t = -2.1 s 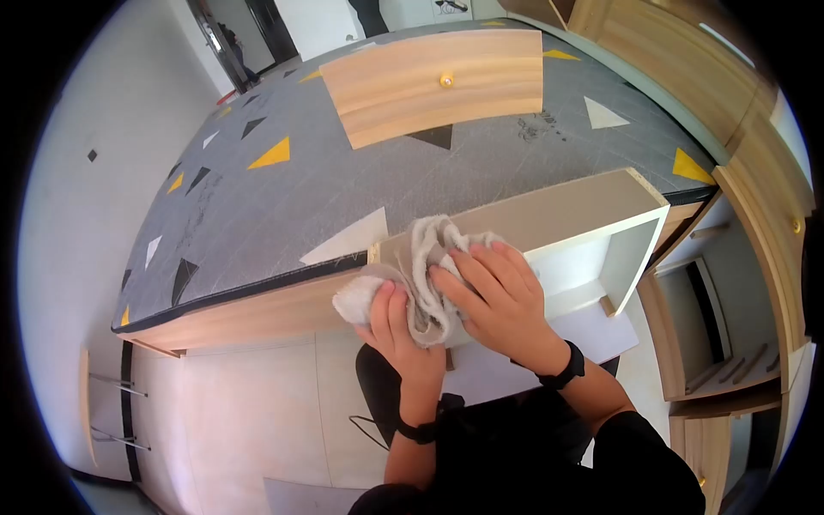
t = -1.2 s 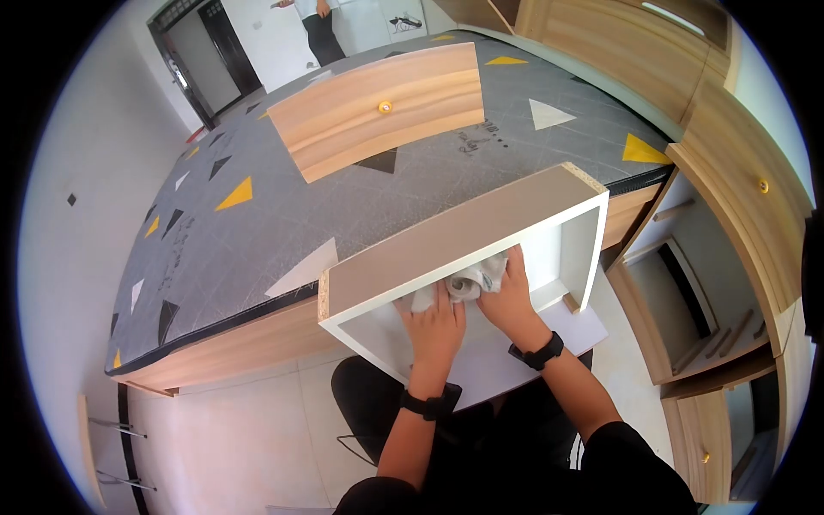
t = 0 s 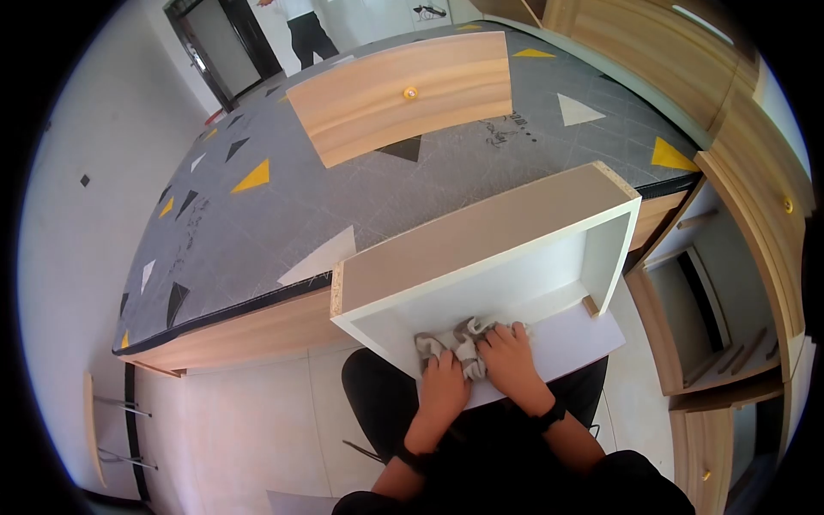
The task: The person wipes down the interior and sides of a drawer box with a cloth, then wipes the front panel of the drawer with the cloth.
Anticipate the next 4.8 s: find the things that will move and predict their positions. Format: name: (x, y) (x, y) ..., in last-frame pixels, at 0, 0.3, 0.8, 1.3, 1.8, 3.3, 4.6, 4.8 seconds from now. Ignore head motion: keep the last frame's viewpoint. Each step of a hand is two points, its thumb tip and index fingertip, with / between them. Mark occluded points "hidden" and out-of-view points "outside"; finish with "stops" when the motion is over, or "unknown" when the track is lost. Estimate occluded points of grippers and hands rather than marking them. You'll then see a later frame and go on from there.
light grey cloth: (463, 345) (467, 345) (543, 317) (523, 327) (513, 331) (511, 338) (450, 239) (448, 246)
left hand: (462, 373)/(456, 360) (463, 368)/(461, 362) (527, 351)/(527, 339) (508, 360)/(500, 342) (458, 356)/(462, 333) (462, 380)/(459, 354) (403, 282)/(370, 248) (422, 292)/(385, 255)
right hand: (488, 349)/(483, 343) (499, 352)/(491, 345) (570, 320)/(562, 302) (551, 335)/(543, 308) (570, 336)/(567, 300) (562, 348)/(566, 332) (456, 260)/(466, 195) (441, 289)/(442, 223)

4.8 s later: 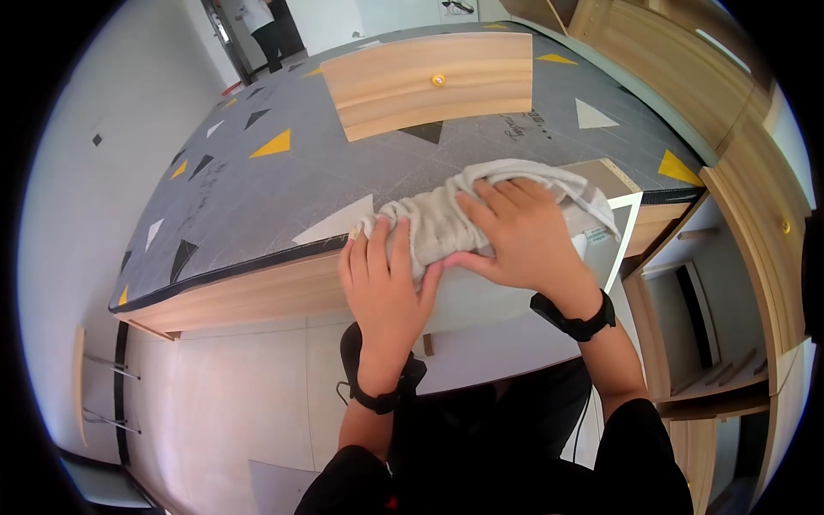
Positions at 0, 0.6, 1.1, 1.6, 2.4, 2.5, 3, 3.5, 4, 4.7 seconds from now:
light grey cloth: (463, 216) (464, 221) (468, 222) (562, 194) (541, 209) (525, 225) (464, 248) (587, 204) (566, 251) (539, 286)
left hand: (433, 258)/(403, 218) (430, 248)/(413, 230) (443, 258)/(433, 228) (537, 224)/(535, 198) (497, 251)/(506, 227) (482, 262)/(490, 240) (438, 285)/(430, 256) (579, 235)/(586, 212) (528, 277)/(540, 250) (511, 309)/(516, 294)
right hand: (453, 255)/(460, 193) (442, 234)/(454, 206) (491, 244)/(478, 214) (565, 224)/(572, 189) (535, 254)/(539, 216) (519, 266)/(519, 230) (475, 285)/(463, 253) (602, 236)/(618, 195) (553, 280)/(565, 254) (546, 304)/(554, 283)

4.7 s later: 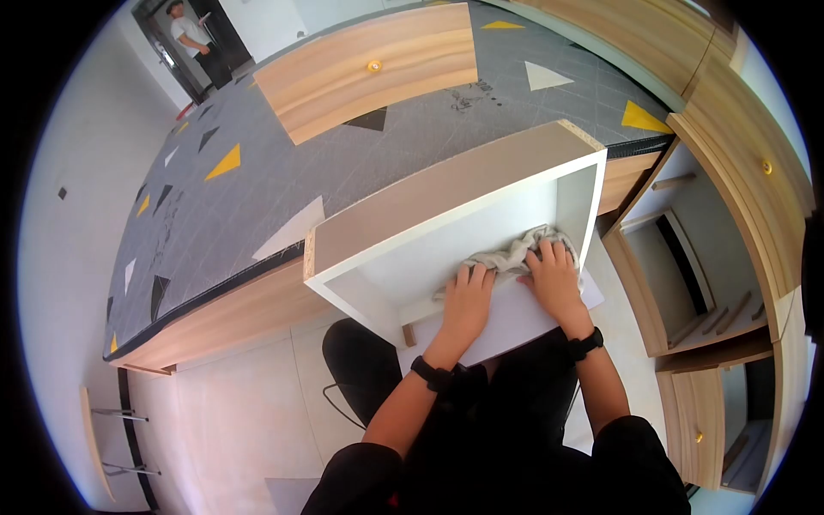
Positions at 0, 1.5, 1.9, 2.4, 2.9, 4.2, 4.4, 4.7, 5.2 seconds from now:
light grey cloth: (512, 257) (518, 264) (519, 265) (458, 305) (453, 322) (444, 325) (453, 336) (479, 340) (504, 328)
left hand: (486, 285)/(490, 269) (510, 289)/(514, 263) (497, 301)/(507, 274) (437, 336)/(444, 311) (430, 355)/(434, 333) (431, 361)/(430, 341) (439, 372)/(440, 352) (455, 375)/(463, 350) (472, 363)/(480, 342)
right hand: (522, 275)/(528, 253) (541, 277)/(541, 244) (541, 279)/(536, 248) (484, 315)/(466, 288) (480, 329)/(461, 313) (465, 337)/(449, 321) (481, 347)/(465, 329) (512, 347)/(492, 330) (508, 364)/(503, 333)

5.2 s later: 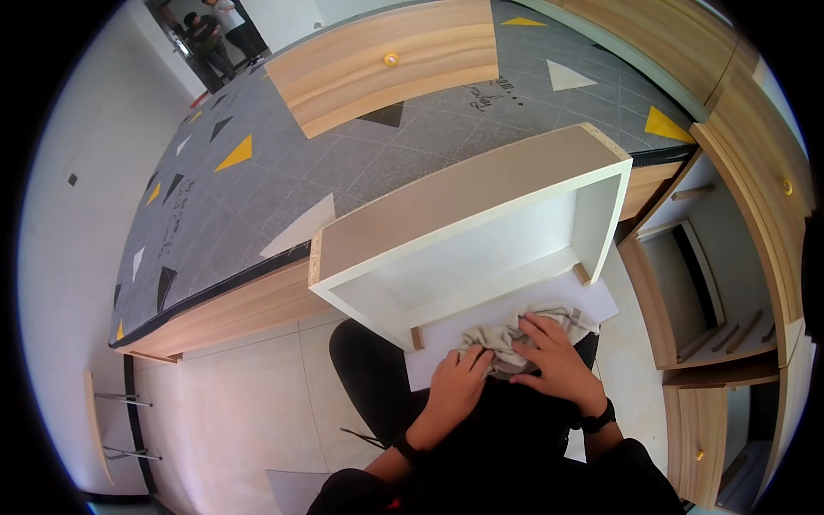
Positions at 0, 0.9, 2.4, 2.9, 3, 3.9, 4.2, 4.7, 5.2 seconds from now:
light grey cloth: (515, 339) (505, 340) (474, 336) (523, 316) (520, 314) (512, 320) (520, 311) (491, 329) (490, 247)
left hand: (480, 373)/(490, 352) (482, 375)/(486, 355) (465, 362)/(460, 343) (501, 341)/(500, 314) (495, 339)/(494, 312) (477, 346)/(477, 313) (490, 341)/(492, 306) (465, 351)/(463, 325) (430, 298)/(405, 260)
right hand: (517, 376)/(514, 344) (515, 361)/(505, 344) (484, 355)/(477, 327) (532, 321)/(533, 295) (524, 322)/(527, 294) (520, 331)/(525, 290) (523, 324)/(543, 279) (502, 342)/(501, 307) (552, 248)/(575, 203)

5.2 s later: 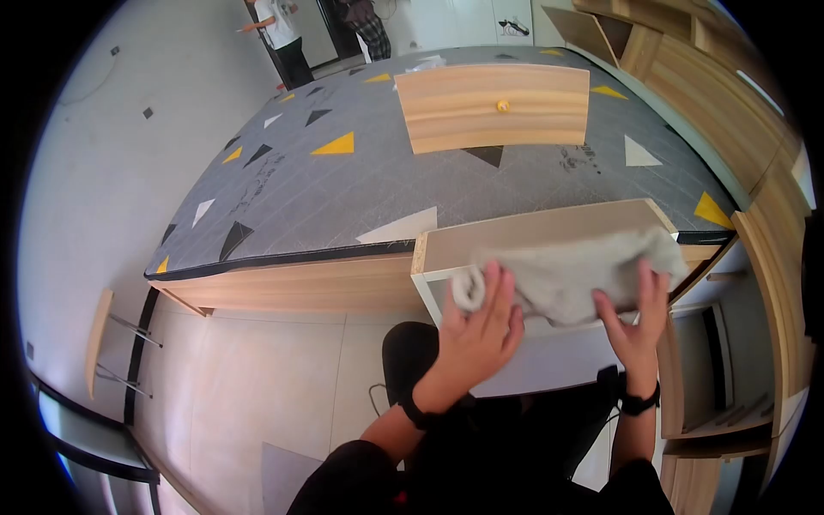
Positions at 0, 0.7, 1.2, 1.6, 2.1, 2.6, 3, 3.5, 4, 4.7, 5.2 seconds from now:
light grey cloth: (566, 277) (447, 265) (582, 240) (591, 251) (545, 332) (587, 294) (556, 240) (520, 250) (517, 254) (476, 266) (620, 244)
left hand: (512, 307)/(508, 270) (426, 301)/(405, 268) (522, 284)/(538, 248) (519, 297)/(540, 267) (490, 341)/(495, 318) (496, 324)/(511, 292) (512, 273)/(493, 234) (486, 273)/(480, 237) (479, 280)/(477, 245) (434, 299)/(423, 262) (584, 258)/(583, 220)
right hand: (607, 290)/(632, 256) (462, 288)/(448, 261) (611, 260)/(601, 228) (626, 282)/(634, 249) (603, 337)/(608, 324) (638, 299)/(682, 261) (583, 241)/(597, 221) (522, 262)/(531, 245) (521, 270)/(531, 249) (467, 274)/(473, 255) (649, 224)/(652, 210)

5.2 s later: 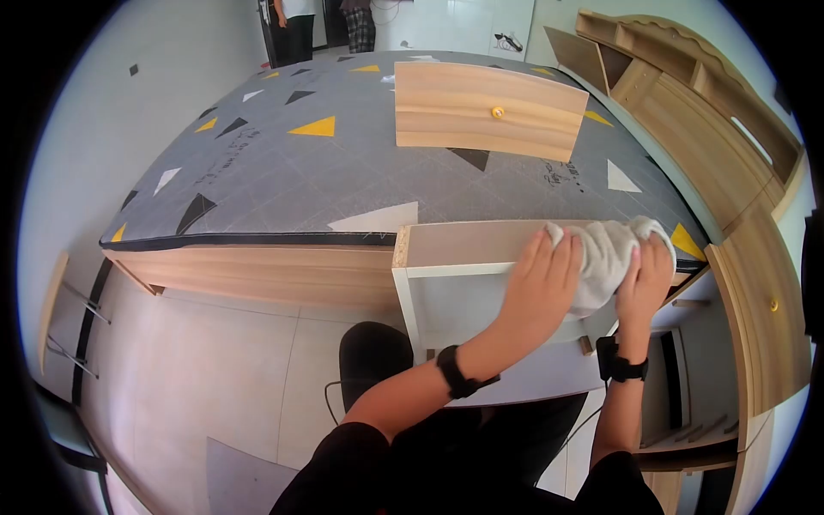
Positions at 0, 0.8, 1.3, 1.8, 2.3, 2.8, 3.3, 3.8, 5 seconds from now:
light grey cloth: (605, 261) (543, 256) (493, 252) (568, 267) (504, 343) (532, 313) (513, 298) (527, 304) (513, 333)
left hand: (570, 271)/(575, 233) (466, 289)/(461, 253) (439, 280)/(429, 244) (533, 273)/(532, 239) (438, 367)/(449, 349) (492, 331)/(480, 284) (495, 291)/(477, 255) (485, 311)/(485, 280) (468, 352)/(474, 330)
right hand: (634, 245)/(637, 233) (561, 238)/(567, 196) (466, 254)/(475, 235) (585, 258)/(597, 242) (543, 362)/(548, 341) (556, 307)/(603, 269) (521, 286)/(549, 252) (540, 328)/(579, 297) (548, 351)/(564, 318)

